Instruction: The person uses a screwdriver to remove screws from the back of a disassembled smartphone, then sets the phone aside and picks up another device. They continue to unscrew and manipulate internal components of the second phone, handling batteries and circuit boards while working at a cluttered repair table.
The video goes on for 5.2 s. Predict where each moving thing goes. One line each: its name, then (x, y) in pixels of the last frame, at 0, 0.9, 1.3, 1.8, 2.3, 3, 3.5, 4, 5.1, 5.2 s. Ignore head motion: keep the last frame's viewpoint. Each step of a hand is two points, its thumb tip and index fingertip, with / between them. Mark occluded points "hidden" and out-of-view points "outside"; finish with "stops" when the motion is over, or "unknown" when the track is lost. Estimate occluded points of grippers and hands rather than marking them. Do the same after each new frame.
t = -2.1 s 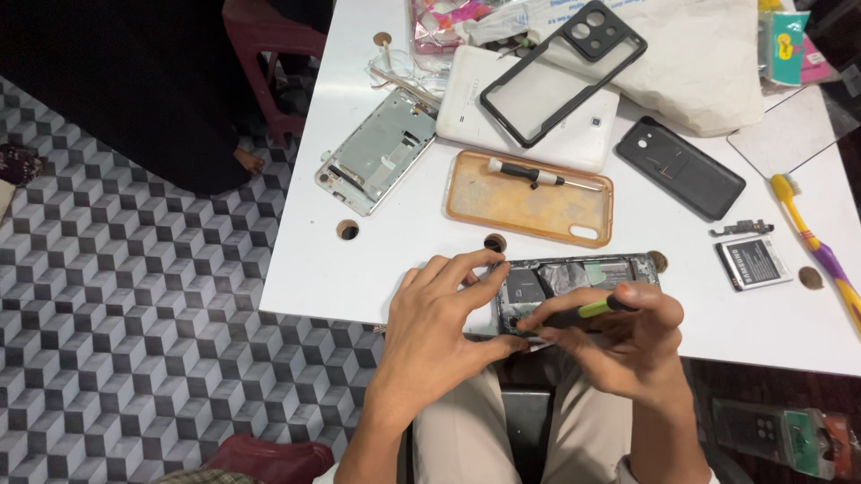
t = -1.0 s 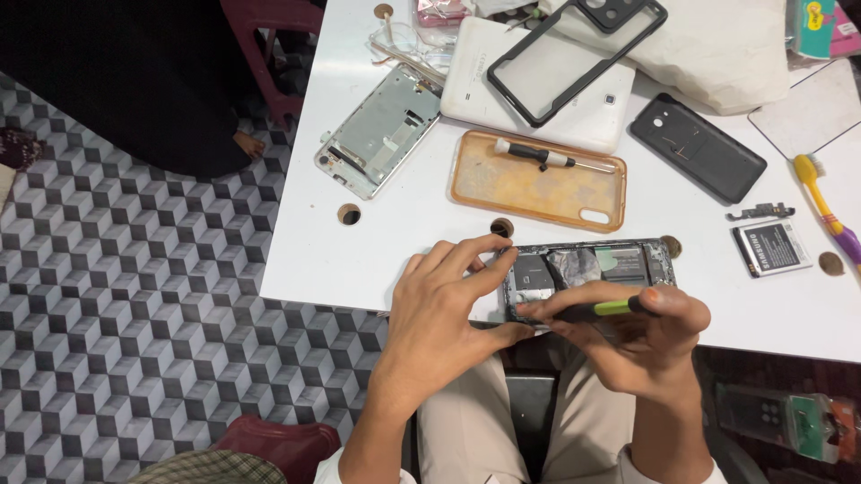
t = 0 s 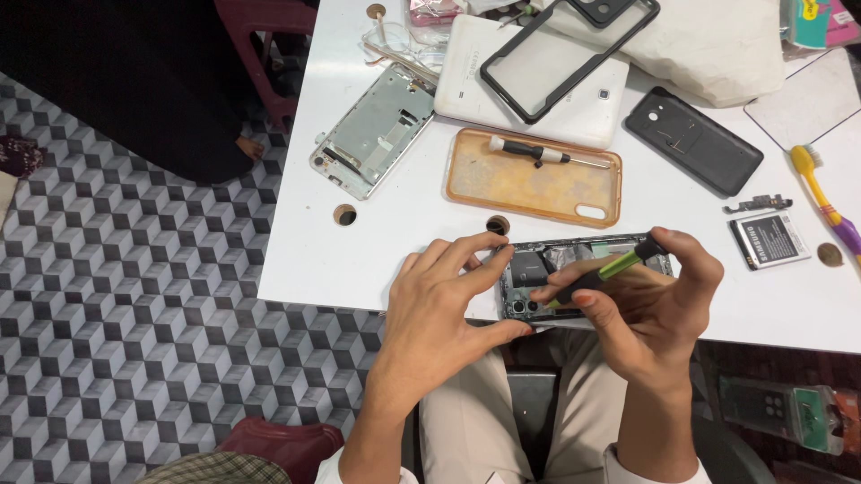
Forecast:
green and black screwdriver: (601, 274) (579, 289) (584, 304) (593, 303) (611, 316) (608, 324) (605, 313) (729, 318) (645, 282) (641, 288)
right hand: (582, 289)/(648, 235) (528, 341)/(601, 264) (562, 325)/(622, 279) (578, 325)/(642, 281) (617, 316)/(606, 280) (596, 316)/(597, 277) (601, 304)/(597, 277) (720, 321)/(694, 299) (614, 290)/(691, 241) (606, 296)/(684, 252)

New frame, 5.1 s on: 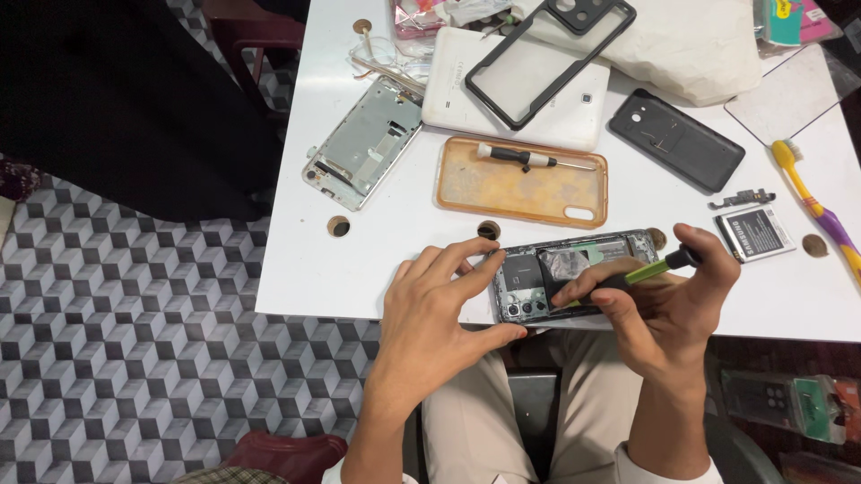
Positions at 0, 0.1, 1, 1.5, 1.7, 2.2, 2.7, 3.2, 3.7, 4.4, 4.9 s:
green and black screwdriver: (630, 278) (626, 284) (595, 298) (608, 299) (604, 286) (610, 295) (615, 307) (592, 289) (587, 271) (679, 277) (753, 282)
right hand: (601, 288)/(670, 236) (593, 293)/(664, 247) (567, 324)/(604, 280) (566, 346)/(626, 274) (561, 321)/(619, 253) (573, 335)/(644, 270) (588, 329)/(646, 289) (553, 343)/(613, 250) (557, 289)/(612, 221) (572, 325)/(586, 299) (712, 272)/(834, 243)

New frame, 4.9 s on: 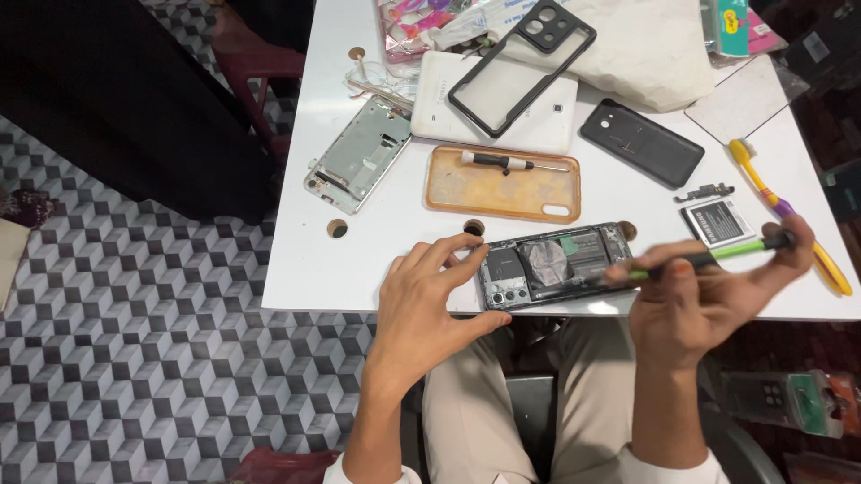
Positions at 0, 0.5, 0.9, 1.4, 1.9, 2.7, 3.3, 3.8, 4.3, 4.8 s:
green and black screwdriver: (710, 255) (811, 258) (701, 235) (668, 238) (637, 248) (693, 231) (682, 233) stops
opened black smartphone: (556, 266) (557, 266) (554, 264) (558, 259) (550, 266) (567, 245) stops
left hand: (504, 323)/(484, 251) (515, 323)/(485, 245) (538, 336)/(505, 242) (547, 300)/(508, 233) (534, 322)/(487, 244) (549, 282)/(502, 191) (512, 259)/(503, 195) (506, 255)/(497, 213) (502, 247)/(499, 210) (500, 251)/(501, 217)
right hand: (674, 248)/(777, 216) (790, 251)/outside (674, 232)/(700, 187) (609, 253)/(662, 191) (579, 281)/(623, 198) (649, 222)/(669, 191) (640, 231)/(669, 191) (642, 231)/(668, 195) stops

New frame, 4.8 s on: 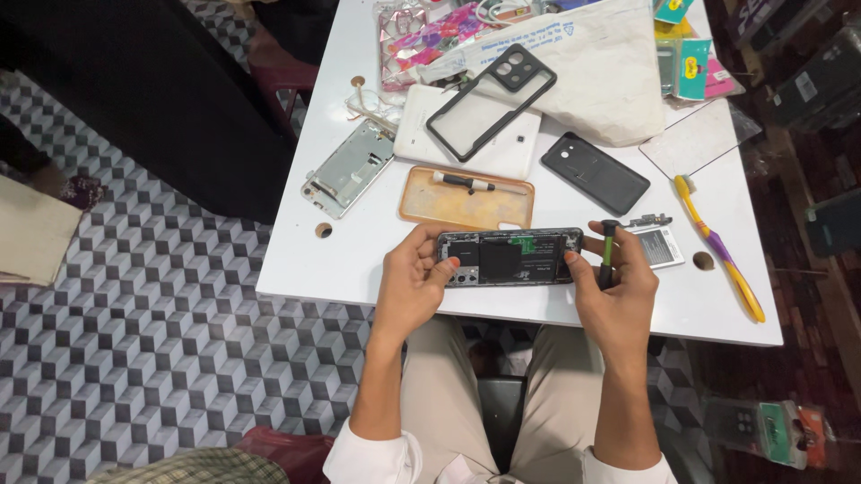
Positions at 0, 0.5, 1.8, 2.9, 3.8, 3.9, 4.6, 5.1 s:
opened black smartphone: (510, 258) (438, 215) (347, 157) (339, 167) (362, 168) (379, 155) stops
clear phone case with black rim: (491, 104) (491, 104) (491, 104) (491, 104) (491, 104) (491, 104) (491, 104) (524, 81)
left hand: (456, 259)/(459, 231) (391, 247)/(374, 207) (323, 186)/(302, 168) (361, 209)/(312, 185) (384, 224)/(319, 172) (382, 228)/(318, 177) (399, 171)/(351, 116) (527, 123)/(499, 81)
right hand: (571, 252)/(595, 226) (584, 244)/(610, 221) (571, 250)/(596, 227) (566, 251)/(590, 228) (565, 257)/(583, 235) (565, 258)/(583, 235) (576, 252)/(592, 235) (579, 251)/(591, 243)

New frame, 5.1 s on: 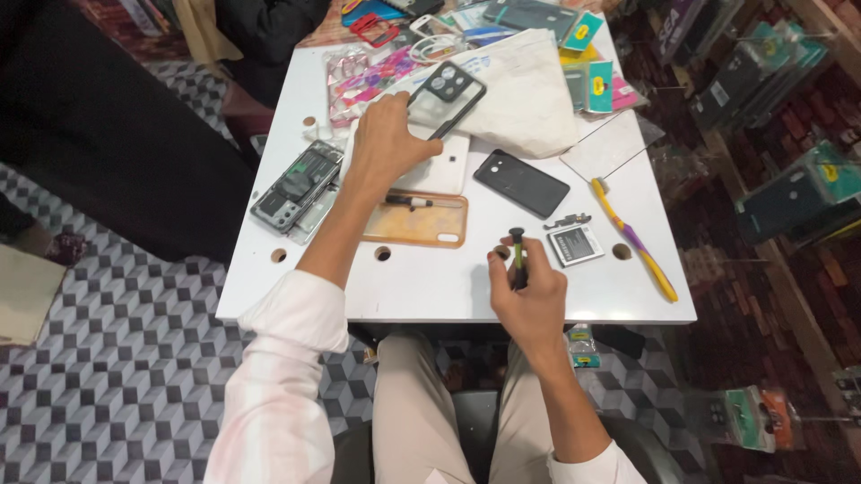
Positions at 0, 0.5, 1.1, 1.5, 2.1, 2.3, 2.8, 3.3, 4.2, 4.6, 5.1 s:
green and black screwdriver: (518, 263) (516, 264) (511, 272) (477, 278) (459, 217) (459, 194) (610, 273) (603, 303) (517, 310) (517, 315) (525, 313)
clear phone case with black rim: (433, 110) (530, 70) (509, 87) stops
tablet with blue circuit board: (417, 164) (417, 164) (400, 161) (401, 143) (287, 188) (285, 256) (323, 329) (388, 316) (431, 267) (429, 272) (423, 276)
white tablet back cover: (417, 163) (417, 163) (400, 161) (401, 143) (287, 187) (286, 256) (324, 330) (390, 317) (437, 275) (437, 282) (438, 282)
orange translucent phone case: (414, 219) (414, 219) (414, 219) (414, 219) (437, 188) (420, 177) stops
small black and white screwdriver: (413, 202) (413, 202) (413, 202) (413, 202) (435, 195) (426, 168) stops
left hand: (443, 146)/(416, 112) (550, 70)/(496, 16) (358, 150)/(334, 146) (351, 117)/(341, 123) (201, 201)/(222, 192) (200, 276)/(216, 261) (244, 336)/(251, 319) (310, 320)/(310, 293) (421, 302)/(357, 231) (391, 350)/(360, 242) (394, 343)/(381, 250)
right hand: (495, 256)/(505, 247) (499, 254)/(510, 258) (489, 264)/(501, 265) (457, 281)/(467, 252) (459, 225)/(475, 226) (455, 206)/(469, 202) (579, 264)/(583, 250) (572, 298)/(582, 287) (476, 328)/(514, 281) (485, 326)/(514, 293) (491, 321)/(522, 281)

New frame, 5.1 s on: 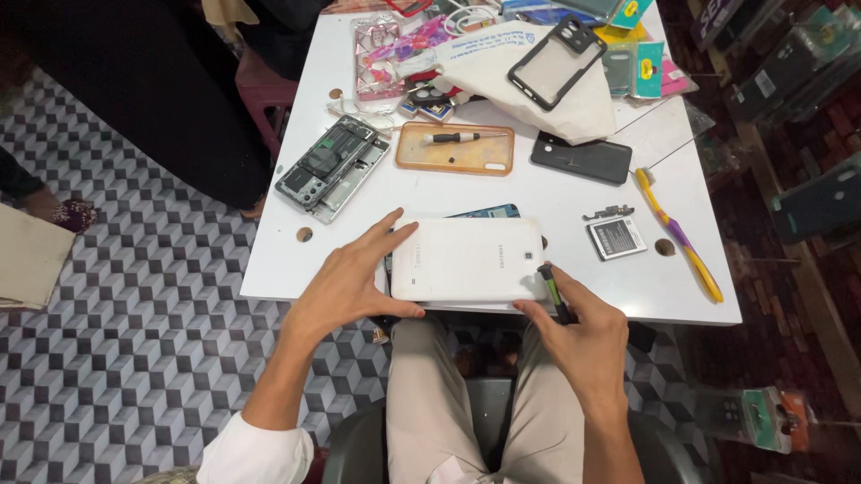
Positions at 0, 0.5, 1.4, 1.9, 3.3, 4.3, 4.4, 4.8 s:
green and black screwdriver: (556, 297) (604, 302) (603, 303) (631, 296) (642, 216) (542, 242) (527, 230) (570, 207)
tablet with blue circuit board: (456, 254) (456, 254) (456, 254) (456, 254) (458, 249) (474, 279) (466, 265) (461, 252)
white tablet back cover: (468, 259) (398, 160) (358, 121) (365, 151) (369, 158) stops
left hand: (419, 318)/(410, 223) (355, 154)/(370, 146) (311, 144)/(304, 138) (345, 183)/(304, 143) (439, 315)/(387, 240) (458, 333)/(407, 226) (463, 318)/(423, 207) (471, 294)/(424, 206)
right hand: (519, 304)/(554, 265) (567, 285)/(588, 263) (572, 286)/(576, 276) (617, 288)/(630, 277) (607, 227)/(669, 195) (529, 266)/(509, 242) (520, 250)/(514, 230) (531, 215)/(556, 212)

